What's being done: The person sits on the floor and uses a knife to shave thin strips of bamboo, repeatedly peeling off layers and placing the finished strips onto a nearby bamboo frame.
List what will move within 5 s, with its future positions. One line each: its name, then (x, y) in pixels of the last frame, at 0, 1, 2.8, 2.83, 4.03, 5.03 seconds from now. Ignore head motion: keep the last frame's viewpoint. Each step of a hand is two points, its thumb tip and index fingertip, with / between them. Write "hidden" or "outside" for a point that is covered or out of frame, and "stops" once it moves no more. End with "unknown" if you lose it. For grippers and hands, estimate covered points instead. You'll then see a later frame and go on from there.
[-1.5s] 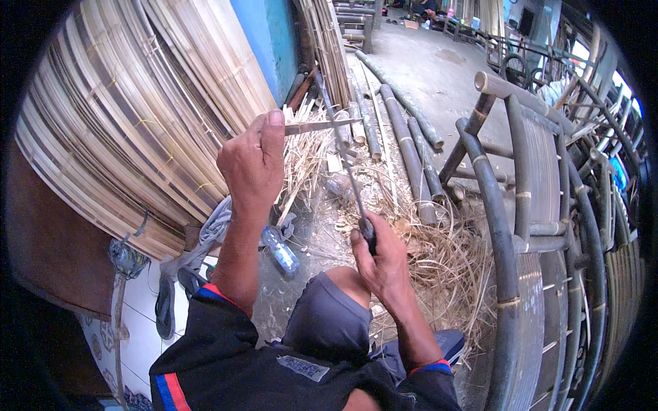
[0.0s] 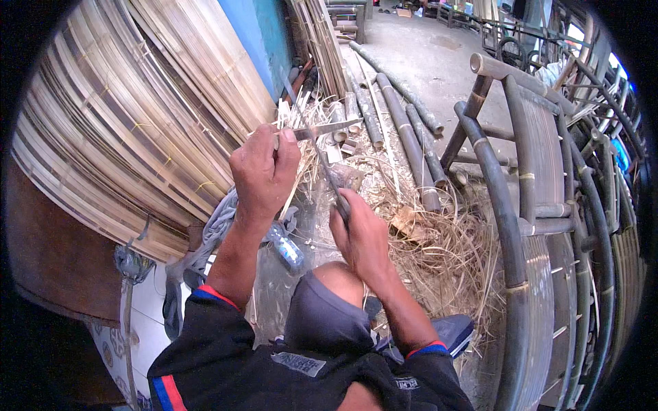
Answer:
long knife with black handle: (321, 156) (317, 139) (362, 229) (364, 232) (436, 241) (542, 335)
thin bamboo strip: (298, 135) (297, 142) (270, 164) (267, 159) (448, 81) (490, 285)
left hand: (290, 131)/(281, 144) (285, 134)/(279, 152) (254, 176)/(252, 175) (249, 169)/(248, 169) (439, 87)/(435, 88) (514, 314)/(507, 306)
right hand: (336, 214)/(342, 193) (332, 214)/(339, 192) (364, 269)/(368, 269) (365, 270)/(369, 270) (411, 279)/(411, 282) (510, 360)/(511, 364)

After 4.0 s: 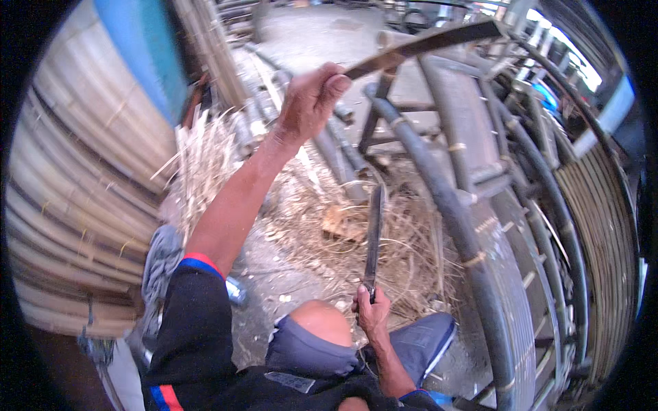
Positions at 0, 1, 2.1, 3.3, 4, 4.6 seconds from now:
long knife with black handle: (374, 241) (515, 295) (513, 305) (356, 256) (345, 246) (347, 241)
thin bamboo strip: (355, 72) (445, 270) (436, 271) hidden (200, 217) (218, 246)
left hand: (344, 83)/(339, 84) (479, 288)/(470, 282) (471, 286)/(461, 281) (286, 77)/(287, 83) (179, 206)/(186, 208) (196, 245)/(202, 246)
right hand: (362, 288)/(362, 290) (491, 328)/(493, 330) (490, 327)/(493, 327) (358, 285)/(358, 290) (345, 271)/(347, 279) (345, 269)/(346, 275)

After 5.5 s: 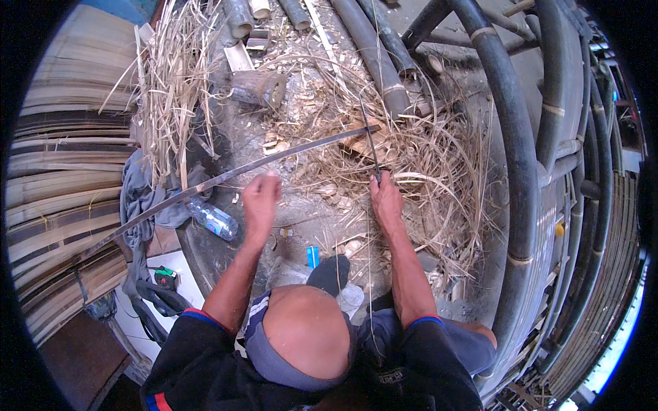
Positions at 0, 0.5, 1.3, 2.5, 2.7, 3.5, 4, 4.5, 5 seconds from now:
long knife with black handle: (371, 146) (390, 153) (382, 143) (382, 130) (387, 127) (386, 132) (376, 133) (385, 150) (392, 188)
thin bamboo strip: (226, 176) (232, 169) (237, 175) (230, 172) (228, 173) (230, 174) (241, 166) (323, 148) (411, 236)
left hand: (272, 171)/(275, 174) (316, 143)/(326, 132) (313, 151)/(323, 140) (319, 145)/(322, 134) (315, 146)/(320, 134) (316, 145)/(321, 134) (317, 141)/(318, 131) (348, 143)/(342, 134) (392, 225)/(390, 213)
right hand: (373, 179)/(381, 180) (390, 185)/(396, 184) (389, 171)/(397, 173) (386, 165)/(393, 172) (386, 164)/(392, 167) (389, 158)/(394, 167) (376, 173)/(377, 186) (398, 190)/(426, 176) (514, 223)/(509, 233)

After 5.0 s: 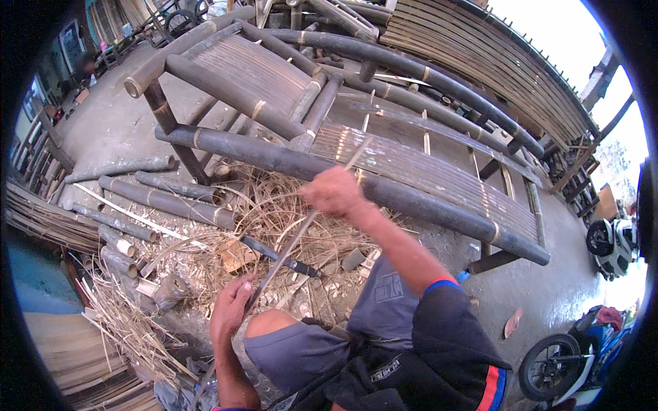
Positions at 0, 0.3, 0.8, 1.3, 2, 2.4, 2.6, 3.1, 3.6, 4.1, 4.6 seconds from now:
thin bamboo strip: (269, 275) (310, 243) (414, 180) (448, 181) (450, 165) (427, 157) (426, 158) (428, 156) (429, 164) (444, 178) (447, 180)
left hand: (252, 283)/(257, 278) (236, 288)/(234, 299) (325, 172)/(305, 177) (388, 151)/(372, 152) (407, 126)/(389, 128) (411, 142)/(400, 138) (408, 141)/(396, 128) (404, 142)/(388, 142) (397, 149)/(397, 127) (422, 145)/(412, 142) (421, 151)/(407, 151)
right hand: (310, 193)/(323, 197) (414, 142)/(416, 151) (486, 173)/(488, 182) (513, 195)/(513, 202) (515, 189)/(517, 193) (480, 183)/(483, 175) (486, 181)/(489, 175) (495, 182)/(498, 173) (506, 181)/(510, 173) (522, 197)/(528, 203) (520, 200)/(523, 210)

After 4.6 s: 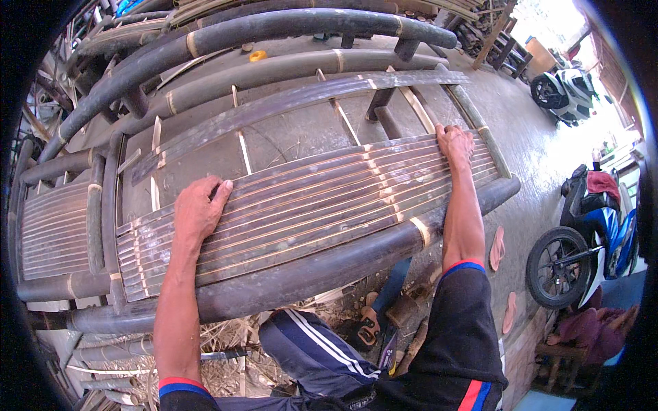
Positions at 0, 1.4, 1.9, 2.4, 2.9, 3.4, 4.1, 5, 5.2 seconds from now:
long knife with black handle: (216, 356) (216, 356) (216, 356) (216, 356) (216, 356) (216, 356) (216, 356) (210, 347) (207, 344)
thin bamboo strip: (314, 158) (313, 160) (310, 162) (305, 160) (309, 161) (252, 174) stops
thin bamboo strip: hidden hidden hidden (293, 103) (300, 102) (302, 119) (154, 234) outside hidden
left hand: (228, 184)/(215, 193) (235, 184)/(221, 196) (238, 185)/(224, 199) (238, 183)/(223, 198) (239, 182)/(223, 195) (217, 181)/(207, 189) (164, 342)/(166, 273) unknown
right hand: (439, 124)/(448, 131) (436, 126)/(446, 132) (433, 123)/(447, 123) (337, 105)/(339, 91) (334, 104)/(340, 91) (329, 118)/(343, 110) (275, 260)/(309, 237) (246, 357)/(238, 341) (241, 350)/(234, 332)

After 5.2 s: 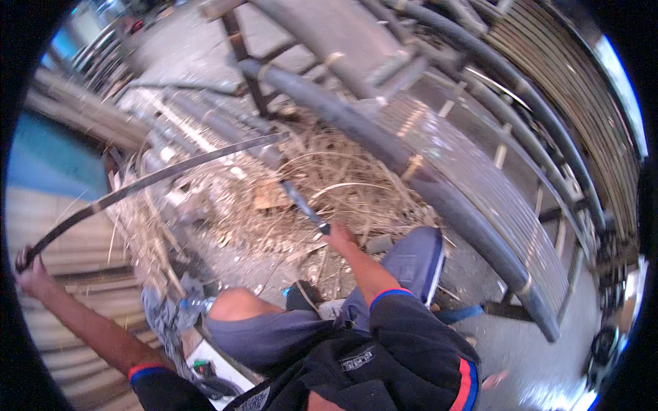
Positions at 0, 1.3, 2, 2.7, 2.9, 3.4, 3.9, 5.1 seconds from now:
long knife with black handle: (304, 206) (160, 223) (184, 201) (236, 193) (234, 212) (265, 198) (291, 201) (159, 223)
thin bamboo strip: (108, 200) (80, 240) (78, 242) (74, 213) (85, 212) (96, 214) (98, 204) (83, 250)
right hand: (324, 238)/(335, 224) (187, 263)/(192, 246) (212, 243)/(218, 234) (258, 231)/(266, 228) (243, 237)/(250, 232) (271, 218)/(278, 217) (302, 223)/(310, 228) (195, 261)/(201, 246)

